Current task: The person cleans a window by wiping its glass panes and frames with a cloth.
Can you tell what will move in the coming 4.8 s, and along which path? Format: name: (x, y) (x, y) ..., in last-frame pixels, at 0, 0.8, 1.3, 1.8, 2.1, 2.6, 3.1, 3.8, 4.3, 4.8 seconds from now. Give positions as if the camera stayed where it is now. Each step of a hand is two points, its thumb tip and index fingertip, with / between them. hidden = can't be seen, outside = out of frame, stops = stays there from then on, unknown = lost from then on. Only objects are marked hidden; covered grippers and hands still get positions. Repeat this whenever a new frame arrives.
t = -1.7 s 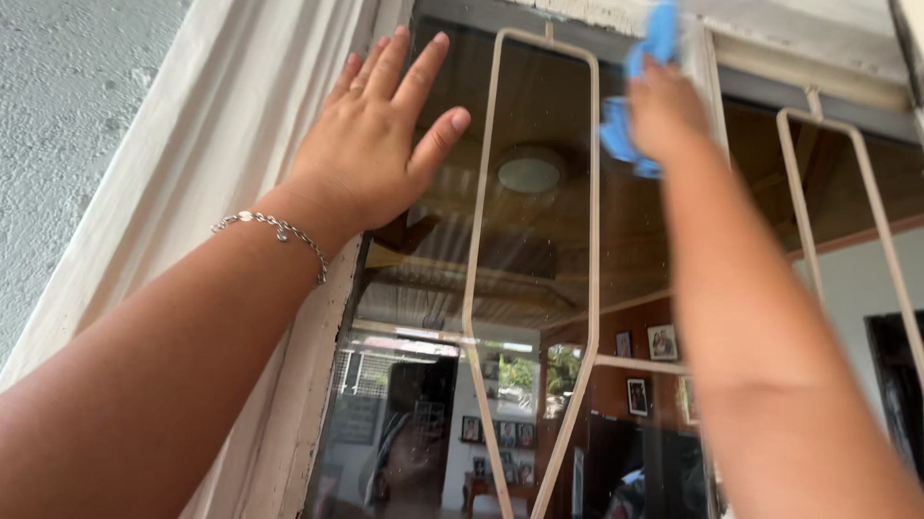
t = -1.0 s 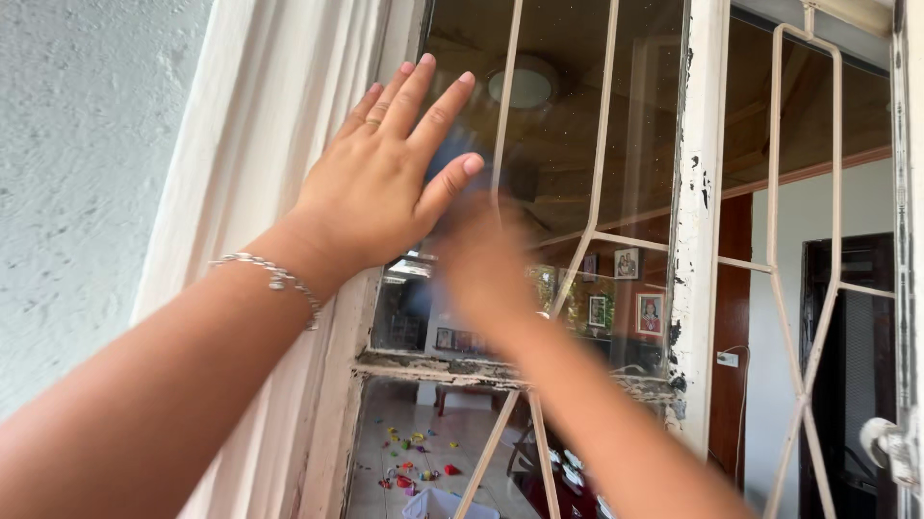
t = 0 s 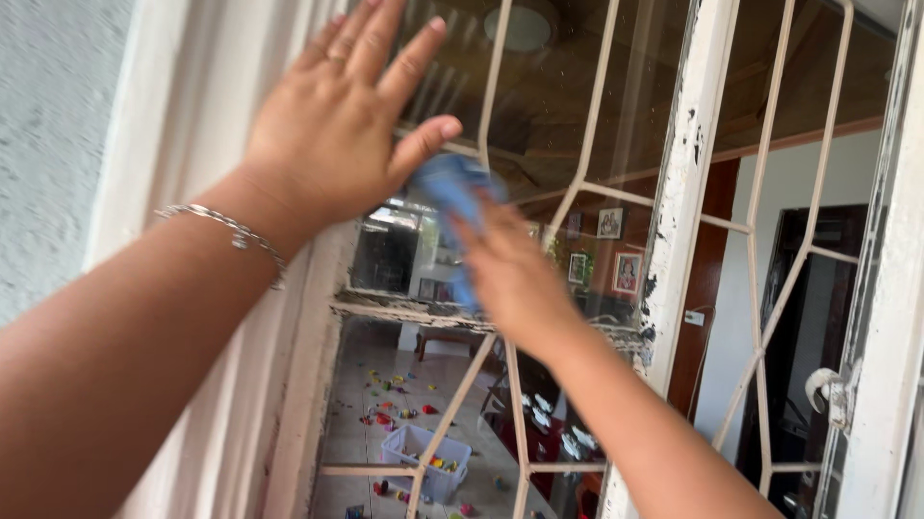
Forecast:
blue cloth: (462, 209) (477, 302) (511, 310) (399, 94) (588, 200) (514, 86) (565, 307) (836, 506) outside outside
white-framed glass casement window with latch handle: (881, 339) (881, 339) (881, 339) (881, 339) (881, 339) (881, 339) (881, 339) (891, 509) outside outside
left hand: (454, 125)/(430, 14) (414, 119)/(385, 51) (601, 338)/(495, 234) (416, 152)/(386, 56) (594, 258)/(617, 233) (508, 149)/(546, 96) (553, 308)/(572, 316) outside/(845, 479) outside outside
right hand: (474, 259)/(453, 209) (502, 288)/(465, 264) (574, 281)/(479, 257) (692, 308)/(660, 264) (756, 328)/(733, 297) (780, 390)/(751, 364) (916, 503)/(892, 476) outside outside outside

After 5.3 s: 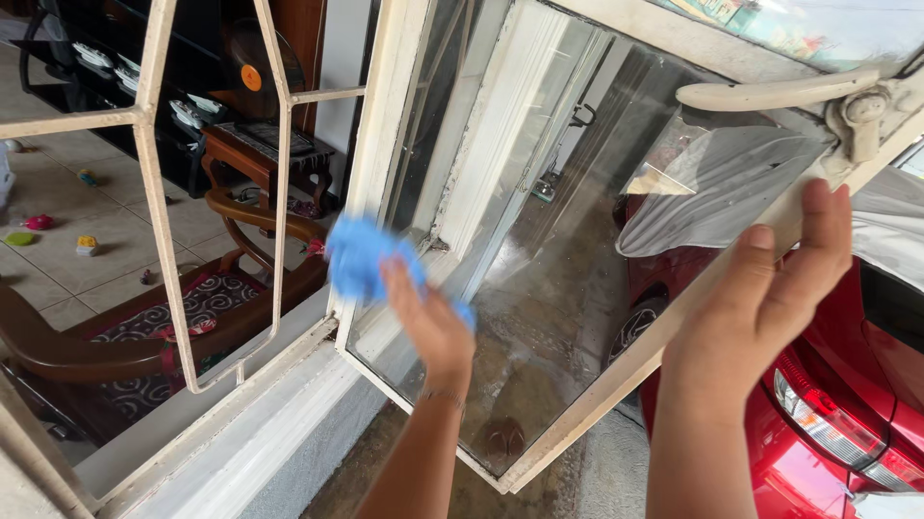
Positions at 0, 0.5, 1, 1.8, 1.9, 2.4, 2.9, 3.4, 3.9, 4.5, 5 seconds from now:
blue cloth: (378, 267) (638, 94) (364, 213) (363, 376) (332, 351) (632, 170) outside outside outside outside outside
white-framed glass casement window with latch handle: (577, 195) (572, 196) (566, 230) (509, 273) (512, 280) (553, 236) outside outside outside outside outside
left hand: (428, 271)/(404, 241) (666, 223)/(651, 153) (468, 205)/(409, 190) (401, 367)/(371, 361) (364, 336)/(347, 326) (657, 294)/(660, 222) (534, 11)/outside outside outside outside outside
right hand: (752, 240)/(809, 199) (808, 277)/(807, 218) (834, 301)/(798, 225) (836, 313)/(767, 235) (834, 311)/(766, 237) (872, 332)/(802, 240) (836, 269)/(802, 203) outside outside outside outside

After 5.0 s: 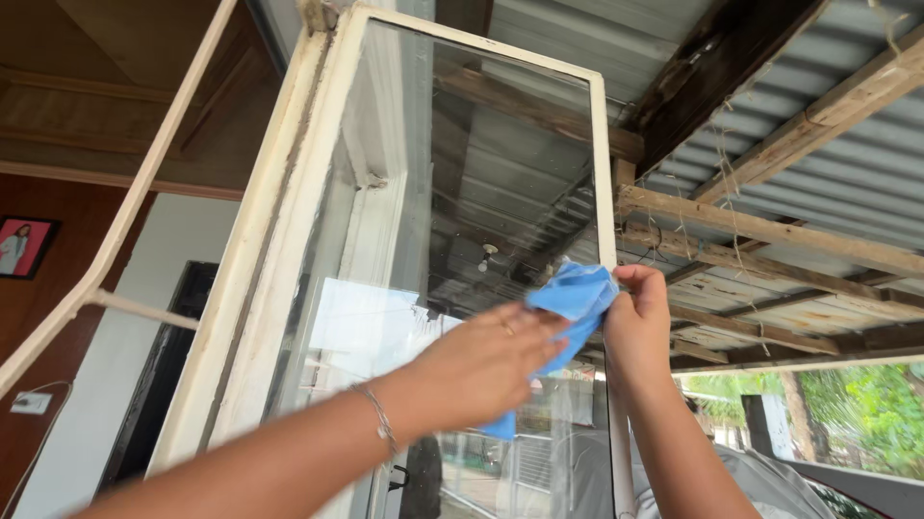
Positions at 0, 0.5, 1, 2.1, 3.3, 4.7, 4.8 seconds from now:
blue cloth: (563, 317) (544, 106) (548, 363) outside outside outside outside
white-framed glass casement window with latch handle: (448, 303) (435, 299) (410, 405) outside hidden hidden hidden
left hand: (526, 356)/(557, 317) (536, 151)/(539, 122) (518, 433)/(555, 384) outside outside unknown
right hand: (621, 292)/(621, 270) (592, 304)/(601, 286) (622, 276)/(614, 265) (380, 250)/(412, 189) outside unknown

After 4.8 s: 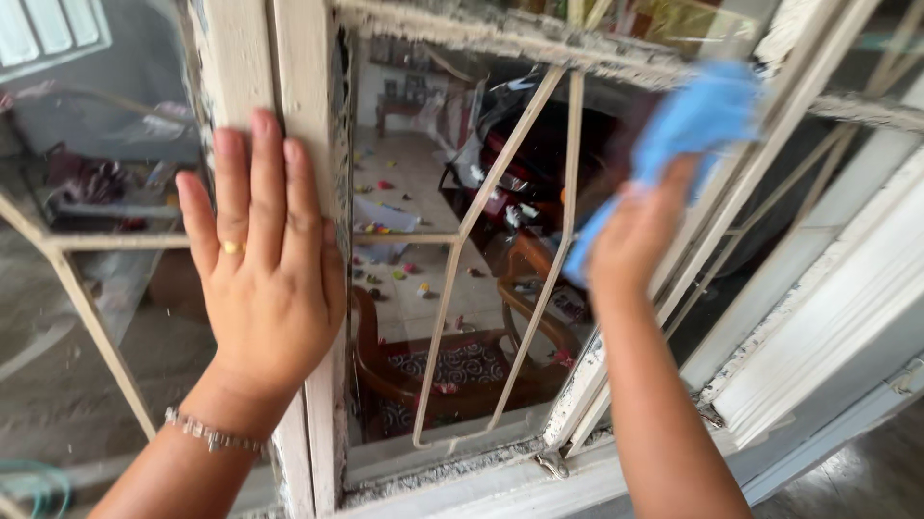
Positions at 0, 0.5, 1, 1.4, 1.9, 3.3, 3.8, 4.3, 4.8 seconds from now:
blue cloth: (679, 151) (393, 335) (625, 151) (434, 434) (517, 198) (597, 222) (555, 321) (578, 299) outside
left hand: (324, 220)/(292, 138) (348, 222)/(293, 146) (332, 235)/(294, 173) (322, 239)/(284, 177) (325, 241)/(293, 182) (303, 232)/(270, 173) (313, 231)/(278, 172) (318, 227)/(287, 151) unknown
right hand: (623, 184)/(667, 119) (404, 372)/(383, 348) (540, 164)/(537, 118) (456, 450)/(419, 441) (443, 218)/(436, 185) (575, 247)/(592, 216) (533, 338)/(542, 308) (575, 317)/(585, 286) outside

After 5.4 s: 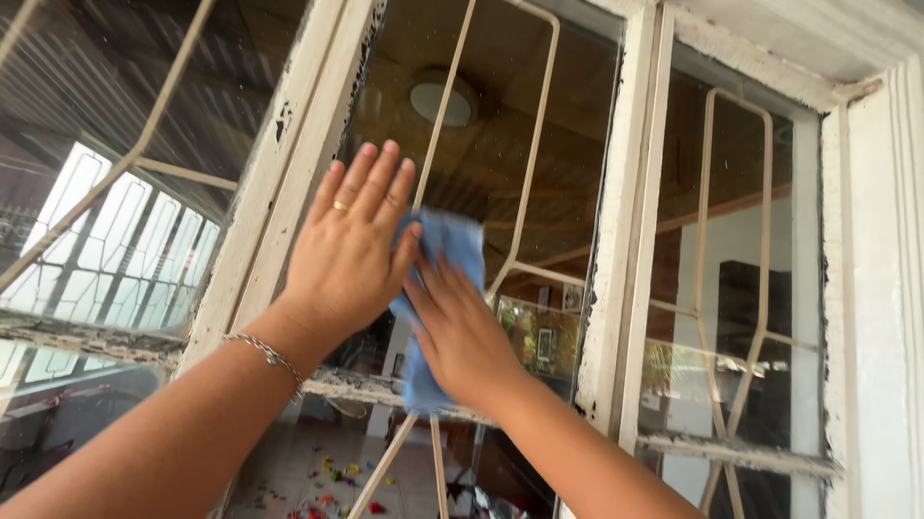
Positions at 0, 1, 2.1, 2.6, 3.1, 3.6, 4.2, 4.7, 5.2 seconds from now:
blue cloth: (440, 281) (416, 156) (372, 345) (526, 95) (545, 219) (530, 54) (359, 112) (357, 337) (545, 325)
left hand: (413, 226)/(403, 159) (406, 192)/(356, 116) (387, 194)/(353, 124) (388, 198)/(356, 120) (405, 127)/(367, 58) (400, 124)/(362, 63) (342, 145)/(308, 84) (340, 303)/(310, 228) (352, 370)/(330, 282)
right hand: (424, 302)/(417, 247) (406, 205)/(393, 177) (412, 370)/(373, 345) (507, 96)/(513, 78) (547, 239)/(532, 202) (511, 45)/(523, 26) (358, 161)/(338, 109) (380, 372)/(347, 364) (580, 305)/(553, 306)

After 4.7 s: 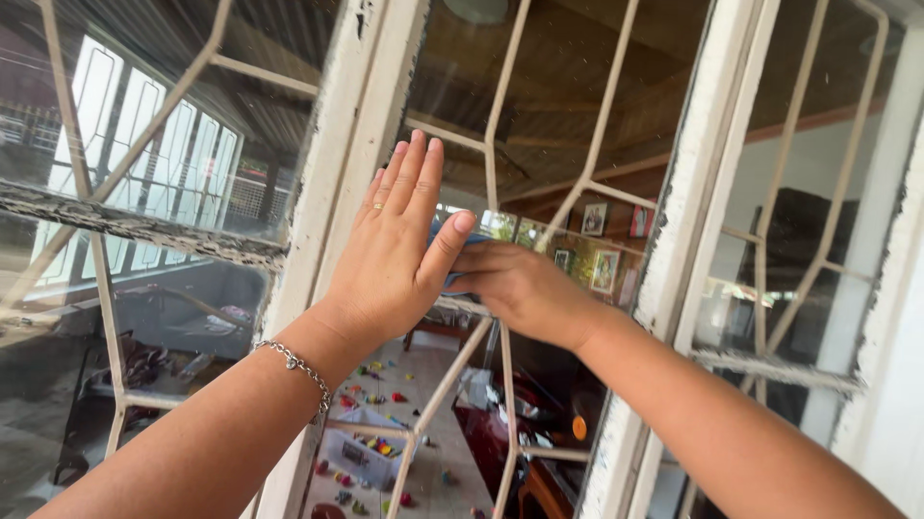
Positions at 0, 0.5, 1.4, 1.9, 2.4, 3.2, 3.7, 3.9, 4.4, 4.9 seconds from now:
blue cloth: (459, 257) (639, 259) (563, 476) outside outside outside outside outside (689, 458) outside
left hand: (467, 220)/(430, 141) (482, 286)/(451, 198) outside/(574, 443) outside outside outside/(271, 509) outside outside (710, 455)/(744, 424) outside
right hand: (480, 291)/(449, 281) (680, 241)/(650, 239) (581, 502)/(577, 464) outside outside (362, 494)/(413, 446) outside outside outside outside

